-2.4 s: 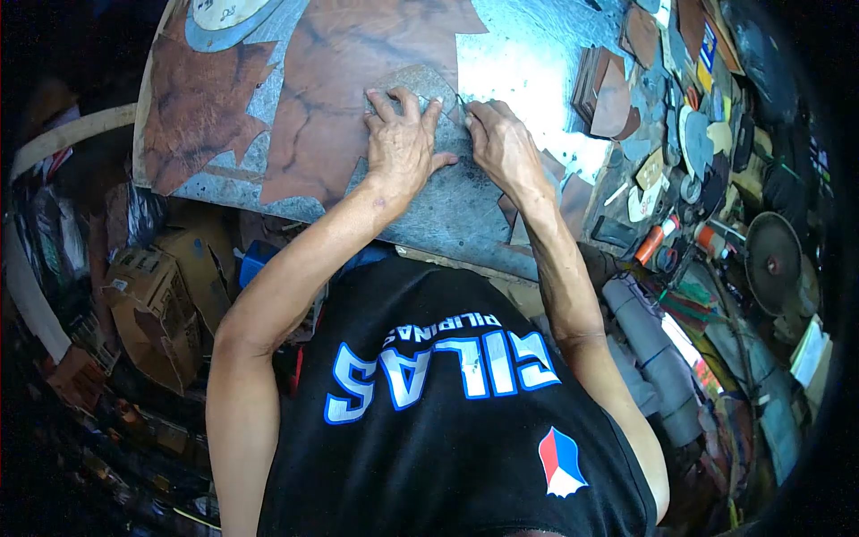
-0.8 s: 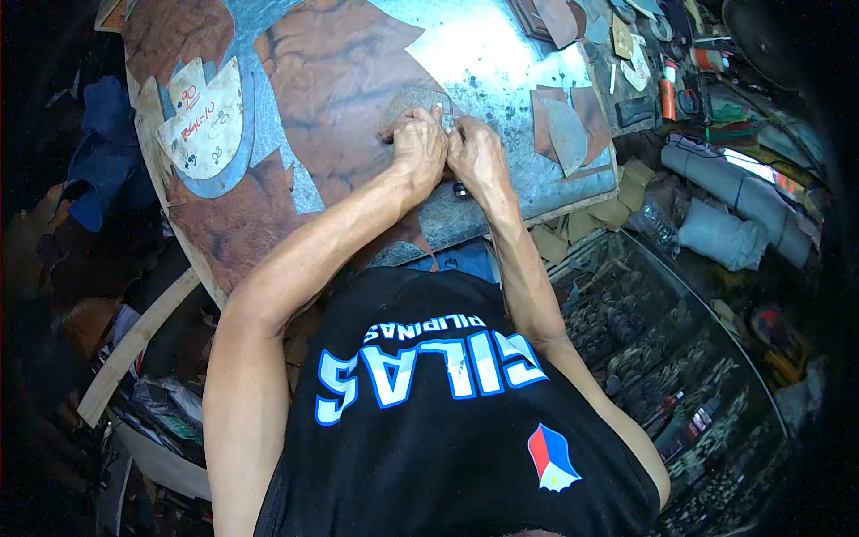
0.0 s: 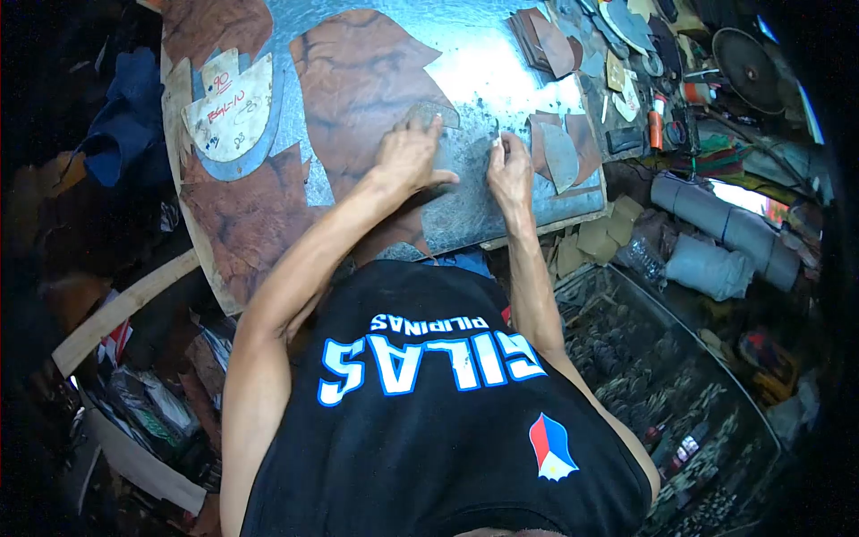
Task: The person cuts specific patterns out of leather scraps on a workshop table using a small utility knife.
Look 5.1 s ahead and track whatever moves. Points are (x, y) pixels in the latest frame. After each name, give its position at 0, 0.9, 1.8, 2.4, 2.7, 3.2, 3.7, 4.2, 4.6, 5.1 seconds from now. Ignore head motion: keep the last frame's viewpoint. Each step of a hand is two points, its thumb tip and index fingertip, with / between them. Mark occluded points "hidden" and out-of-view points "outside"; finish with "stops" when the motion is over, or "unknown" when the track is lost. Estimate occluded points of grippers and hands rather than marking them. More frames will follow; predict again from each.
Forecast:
small utility knife: (498, 140) (534, 152) (606, 179) (613, 169) (609, 168) (609, 164) (614, 168) (663, 175) (627, 156) (603, 154)
gray-brown cardboard pattern template: (429, 118) (469, 151) (460, 178) stops
curved notched brown leather piece: hidden hidden (574, 158) (580, 153) (581, 153) (577, 152) (586, 152) (637, 154) (603, 121) (576, 131)
gray leather cutout: (560, 156) (560, 156) (560, 156) (560, 156) (560, 156) (555, 140) (584, 147) (559, 178) stops
left hand: (446, 176)/(432, 117) (427, 170)/(403, 143) (562, 143)/(568, 121) (506, 123)/(504, 108) (560, 173)/(559, 139) (560, 181)/(561, 152) (576, 185)/(574, 128) (566, 180)/(558, 147) (588, 145)/(571, 121) (554, 143)/(561, 130)
right hand: (493, 142)/(498, 132) (521, 139)/(522, 134) (594, 172)/(592, 163) (603, 164)/(601, 163) (599, 159)/(606, 156) (604, 163)/(608, 154) (604, 165)/(604, 160) (653, 165)/(651, 157) (622, 143)/(620, 130) (599, 143)/(595, 128)

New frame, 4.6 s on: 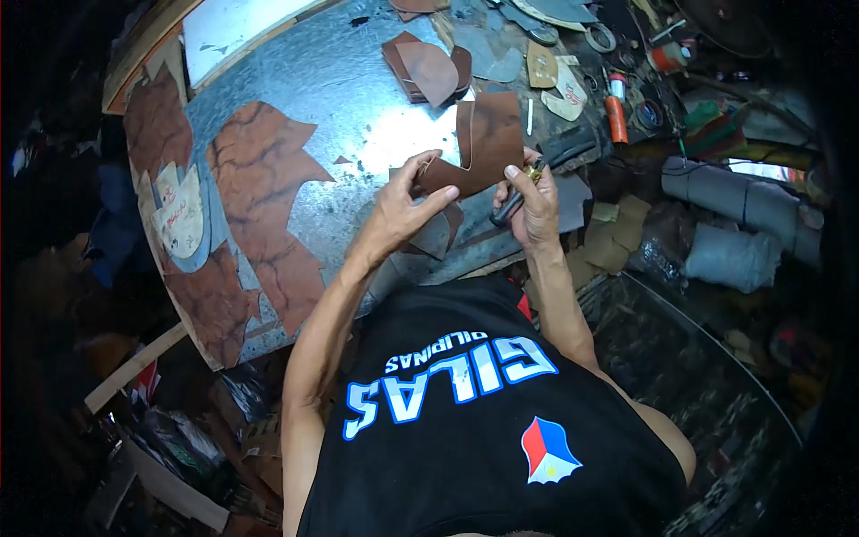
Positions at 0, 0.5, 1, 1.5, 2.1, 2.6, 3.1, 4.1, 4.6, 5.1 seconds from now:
small utility knife: (526, 181) (511, 182) (506, 180) (505, 186) (503, 159) (456, 225) (499, 242) (489, 231) (484, 230) (493, 222)
curved notched brown leather piece: (486, 145) (475, 162) (473, 164) (474, 164) (474, 153) stops
gray leather cutout: (434, 235) (434, 235) (434, 235) (434, 235) (434, 235) (418, 236) (461, 233) (458, 233) (459, 227) (446, 246)
angular brown leather cutout: (454, 219) (454, 219) (454, 219) (454, 219) (454, 219) (454, 219) (457, 220) (461, 223) (460, 215) (431, 200)
left hand: (448, 191)/(436, 163) (437, 189)/(444, 171) (441, 186)/(441, 167) (440, 186)/(441, 172) (392, 225)/(378, 192) (412, 256)/(391, 219) (443, 238)/(447, 216) (434, 240)/(442, 219) (447, 236)/(443, 220) (441, 220)/(435, 215)
right hand: (510, 168)/(513, 148) (497, 171)/(499, 150) (488, 171)/(491, 169) (484, 177)/(488, 179) (489, 166)/(493, 144) (442, 240)/(447, 230) (491, 241)/(489, 218) (469, 229)/(475, 200) (469, 232)/(477, 194) (472, 225)/(473, 217)

